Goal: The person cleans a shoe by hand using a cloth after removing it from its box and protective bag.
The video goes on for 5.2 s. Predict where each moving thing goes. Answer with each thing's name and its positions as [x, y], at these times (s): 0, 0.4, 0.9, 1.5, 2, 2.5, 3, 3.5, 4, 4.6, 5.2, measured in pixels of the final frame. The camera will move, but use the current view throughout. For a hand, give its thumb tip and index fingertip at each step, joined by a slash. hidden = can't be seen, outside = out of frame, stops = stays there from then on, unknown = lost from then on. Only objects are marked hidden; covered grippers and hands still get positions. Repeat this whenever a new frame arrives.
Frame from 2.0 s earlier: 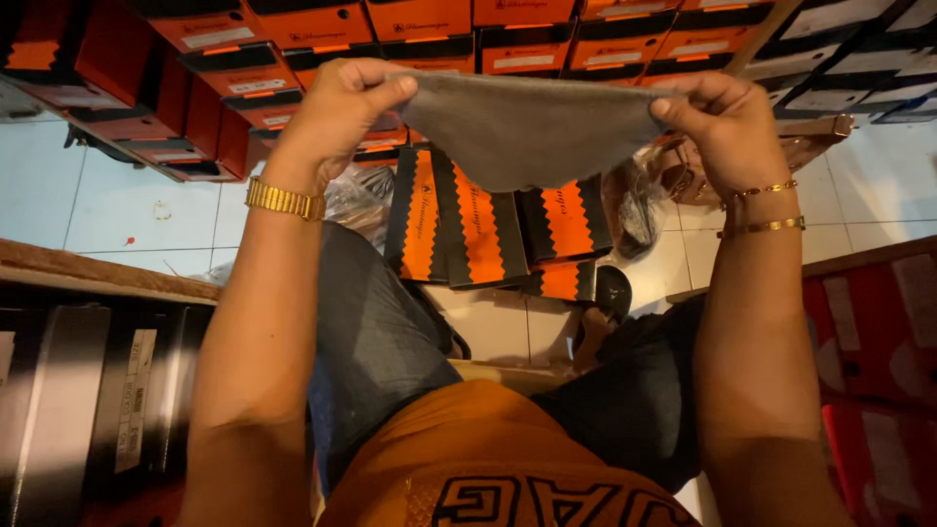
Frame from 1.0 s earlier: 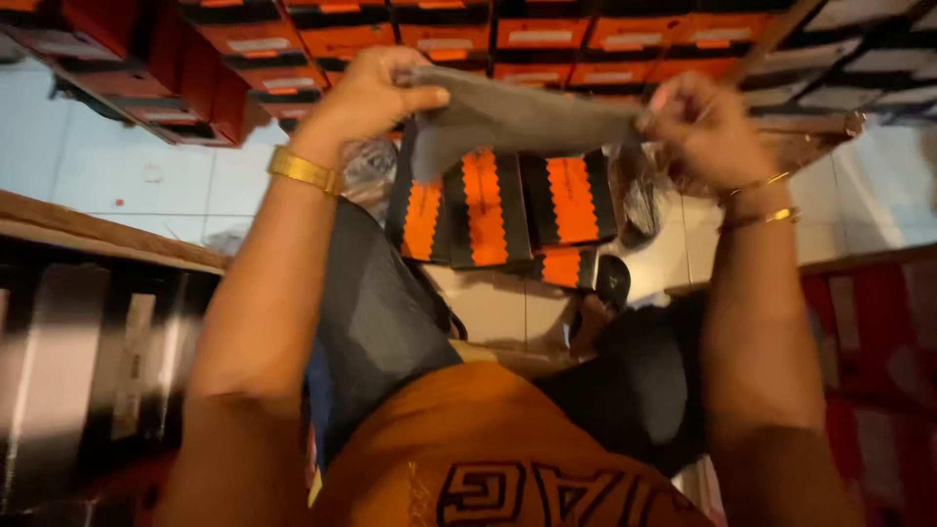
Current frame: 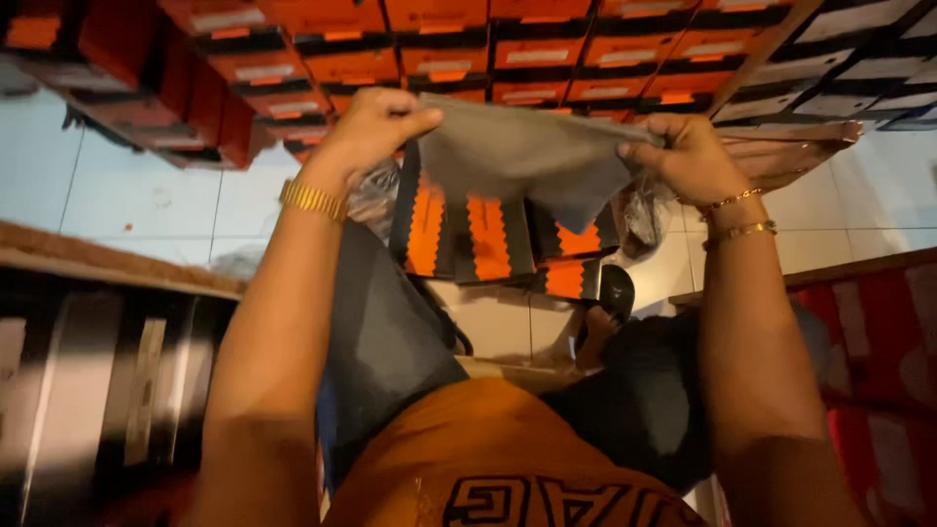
gray cleaning cloth: [530, 155] [547, 138] [550, 163] [539, 181] [563, 139] [555, 208] [547, 227] [628, 206] [626, 205] hidden hidden
black and orange shoebox: [426, 222] [426, 222] [426, 222] [426, 222] [426, 222] [426, 222] [426, 222] [426, 222] [426, 222] [420, 104] [427, 115]
black and orange shoebox: [490, 234] [490, 234] [490, 234] [490, 234] [490, 234] [490, 234] [457, 139] [443, 126] [477, 165] [508, 196] [508, 196]
black and orange shoebox: [574, 234] [574, 234] [574, 234] [574, 234] [574, 234] [574, 234] [574, 234] [574, 234] [533, 100] [554, 138] [558, 140]
left hand: [445, 120]/[409, 141] [438, 123]/[440, 112] [545, 113]/[536, 115] [558, 159]/[569, 156] [536, 170]/[547, 166] [532, 190]/[526, 186] [477, 228]/[452, 242] [426, 175]/[411, 205] [437, 196]/[420, 209] [429, 196]/[403, 217] [436, 193]/[414, 201]
right hand: [618, 156]/[627, 164] [649, 138]/[654, 133] [600, 130]/[607, 145] [580, 173]/[590, 94] [602, 187]/[588, 173] [575, 211]/[580, 174] [534, 271]/[531, 229] [642, 204]/[651, 205] [574, 223]/[597, 235] [589, 258]/[615, 265] [592, 259]/[616, 262]

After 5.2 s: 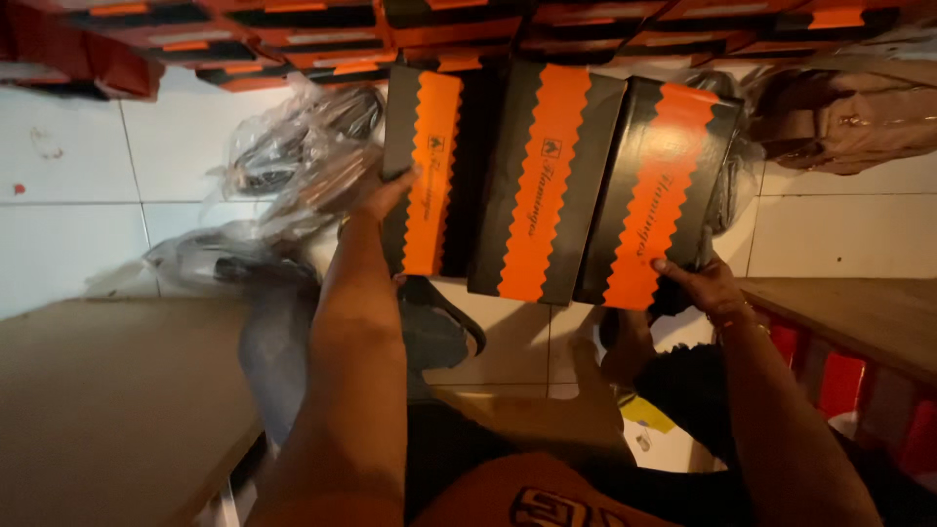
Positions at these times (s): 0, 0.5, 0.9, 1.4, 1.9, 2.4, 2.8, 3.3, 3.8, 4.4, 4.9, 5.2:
gray cleaning cloth: hidden hidden hidden hidden hidden hidden [934, 215] [680, 364] [719, 287] [788, 487] stops
black and orange shoebox: [432, 173] [441, 167] [442, 188] [360, 201] [440, 262] [727, 446] outside outside stops
black and orange shoebox: [657, 195] [653, 197] [639, 195] [631, 182] [627, 170] [617, 173] hidden hidden hidden hidden hidden hidden
black loafer shoe: hidden hidden hidden hidden hidden hidden hidden hidden hidden [720, 203] [927, 298] [861, 293]
white translucent shoe bag: hidden hidden hidden hidden hidden hidden [561, 241] [561, 241] [565, 257] [724, 225] outside [887, 405]
left hand: [438, 169]/[405, 164] [429, 175]/[404, 161] [410, 176]/[363, 183] [306, 177]/[259, 190] [350, 212]/[312, 211] [564, 217]/[485, 193] [696, 409]/[696, 363] [543, 285]/[531, 269] [557, 262]/[543, 253] [483, 200]/[461, 171] [502, 273]/[494, 269] [531, 284]/[556, 241]
right hand: [645, 272]/[673, 262] [642, 268]/[662, 254] [645, 271]/[665, 252] [645, 268]/[663, 251] [646, 276]/[680, 235] [619, 285]/[661, 267] outside [654, 301]/[641, 281] [648, 294]/[672, 281] [752, 251]/[756, 239] outside outside

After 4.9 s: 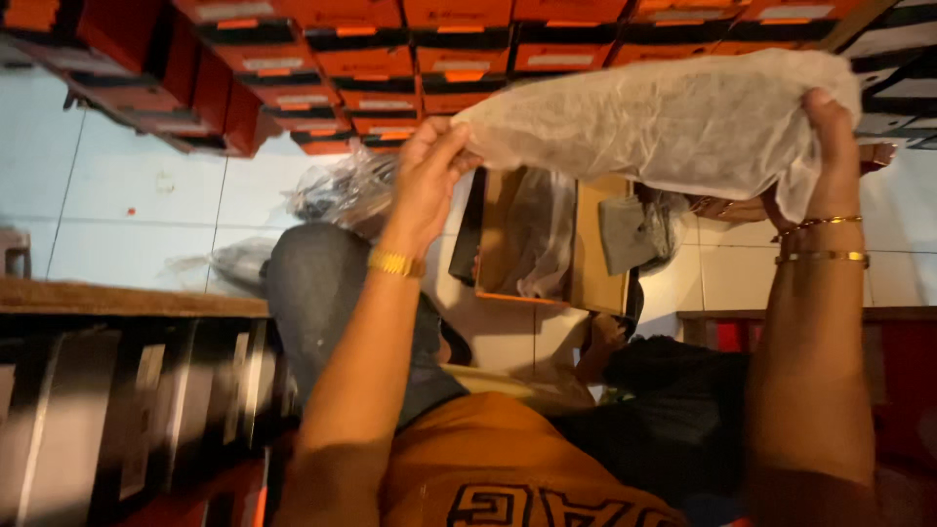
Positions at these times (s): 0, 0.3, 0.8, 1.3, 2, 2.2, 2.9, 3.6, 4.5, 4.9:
gray cleaning cloth: [630, 234] [630, 234] [630, 234] [630, 234] [630, 234] [630, 234] [618, 220] [573, 159] [645, 184] [734, 161]
black loafer shoe: [674, 124] [654, 138] [635, 167] [488, 154] [555, 172] [578, 181] [514, 173] [521, 203] [529, 218] [581, 216]
white translucent shoe bag: [659, 124] [639, 137] [623, 170] [807, 120] [669, 281] stops
left hand: [472, 142]/[468, 141] [488, 148]/[500, 122] [500, 248]/[517, 190] [438, 209]/[437, 192] [462, 216]/[494, 218] [470, 219]/[478, 209] [472, 248]/[426, 176] [487, 258]/[464, 184] [469, 257]/[443, 203] [518, 294]/[499, 217]
right hand: [808, 102]/[776, 81] [793, 108]/[756, 97] [769, 125]/[725, 127] outside [710, 138]/[693, 91] [691, 131]/[692, 125] [602, 236]/[614, 223] [597, 181]/[583, 158] [660, 197]/[658, 169] [743, 136]/[727, 176]

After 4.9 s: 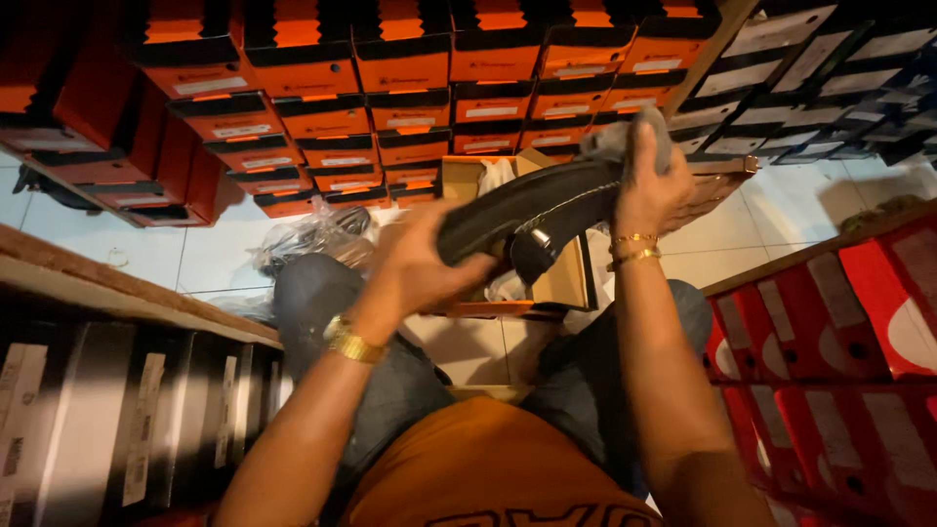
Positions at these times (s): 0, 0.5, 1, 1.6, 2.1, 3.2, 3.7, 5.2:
gray cleaning cloth: [630, 142] [427, 194] [427, 110] [448, 107] [553, 151] [451, 255] [446, 240] [517, 243]
black loafer shoe: [530, 209] [506, 275] [468, 201] [464, 221] [421, 133] [456, 199] [418, 167] [413, 170]
left hand: [490, 274]/[465, 214] [492, 248]/[473, 229] [460, 202]/[453, 170] [406, 195]/[430, 177] [345, 133]/[383, 106] [443, 197]/[450, 200] [388, 147]/[410, 158] [378, 146]/[425, 147]
right hand: [636, 138]/[633, 170] [435, 201]/[472, 209] [458, 113]/[446, 60] [478, 129]/[469, 83] [564, 174]/[567, 157] [463, 299]/[456, 243] [457, 312]/[450, 254] [532, 289]/[503, 265]

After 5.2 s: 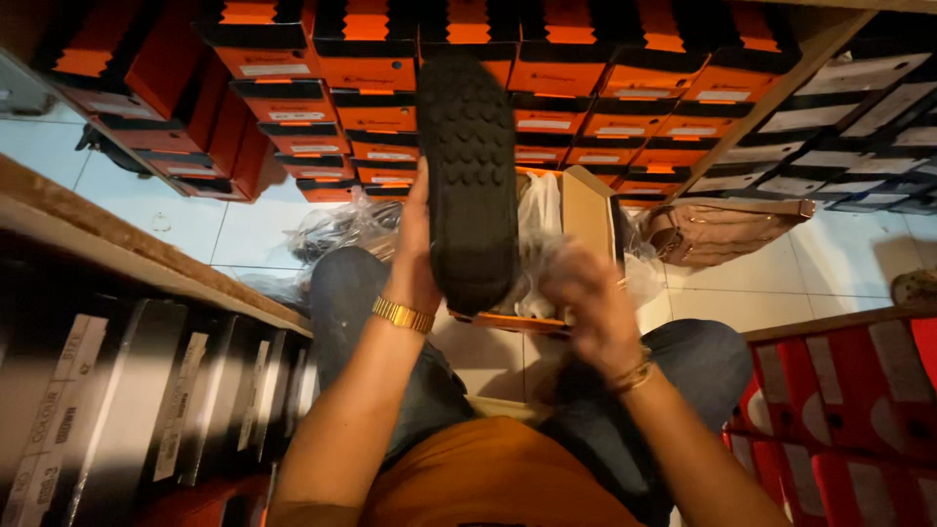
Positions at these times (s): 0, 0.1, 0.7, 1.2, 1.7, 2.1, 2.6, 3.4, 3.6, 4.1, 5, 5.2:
gray cleaning cloth: [562, 268] [596, 264] [558, 121] [484, 231] [652, 266] [545, 295] [635, 232] [602, 273] stops
black loafer shoe: [468, 183] [474, 186] [510, 192] [462, 134] [469, 198] [462, 219] [427, 225] [431, 229] [430, 222] [423, 221] [585, 155] [655, 172]
white translucent shoe bag: [642, 303] [642, 303] [642, 303] [642, 303] [642, 303] [642, 303] [642, 303] [642, 303] [661, 219] [606, 187] [553, 227] [546, 225]
left hand: [439, 156]/[483, 160] [437, 157]/[481, 158] [469, 182]/[531, 184] [436, 145]/[446, 152] [457, 169]/[427, 159] [467, 206]/[424, 219] [422, 212]/[404, 221] [430, 211]/[428, 228] [423, 218]/[424, 222] [409, 207]/[401, 218] [578, 237]/[528, 181] [527, 313]/[521, 255]
right hand: [573, 319]/[548, 291] [624, 301]/[593, 278] [588, 195]/[557, 149] [503, 288]/[469, 276] [688, 262]/[661, 256] [539, 299]/[550, 302] [651, 236]/[649, 237] [645, 286]/[671, 281] [628, 335]/[638, 332] [553, 249]/[558, 236] [600, 252]/[646, 217] [676, 230]/[682, 225]

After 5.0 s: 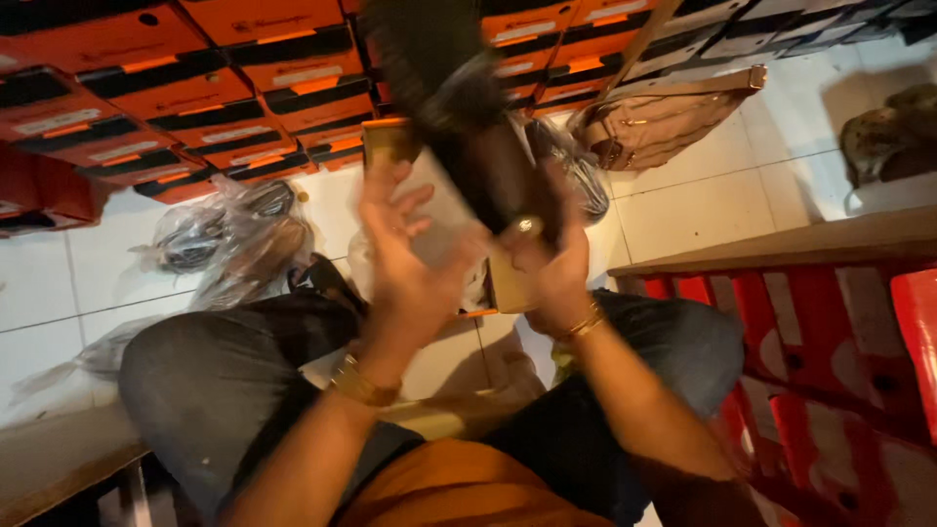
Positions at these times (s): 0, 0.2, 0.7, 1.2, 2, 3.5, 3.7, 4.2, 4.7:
black loafer shoe: [466, 110] [568, 102] [645, 107] [668, 106] [593, 351] [483, 320] [479, 302] [508, 236] [465, 191]
white translucent shoe bag: [439, 242] [446, 202] [373, 241] [368, 252] [379, 270] [352, 260] [394, 247] [492, 232] [456, 221]
left hand: [475, 248]/[389, 183] [450, 315]/[424, 250] [384, 245]/[370, 210] [414, 274]/[400, 240] [467, 194]/[464, 184] [440, 343]/[413, 312] [475, 337]/[448, 303] [507, 371]/[515, 356] [430, 341]/[406, 305]
right hand: [513, 241]/[563, 182] [604, 180]/[612, 166] [669, 169]/[652, 153] [697, 224]/[721, 183] [659, 433]/[677, 371] [547, 377]/[556, 360] [546, 370]/[548, 359] [535, 322]/[525, 293] [491, 299]/[490, 282]

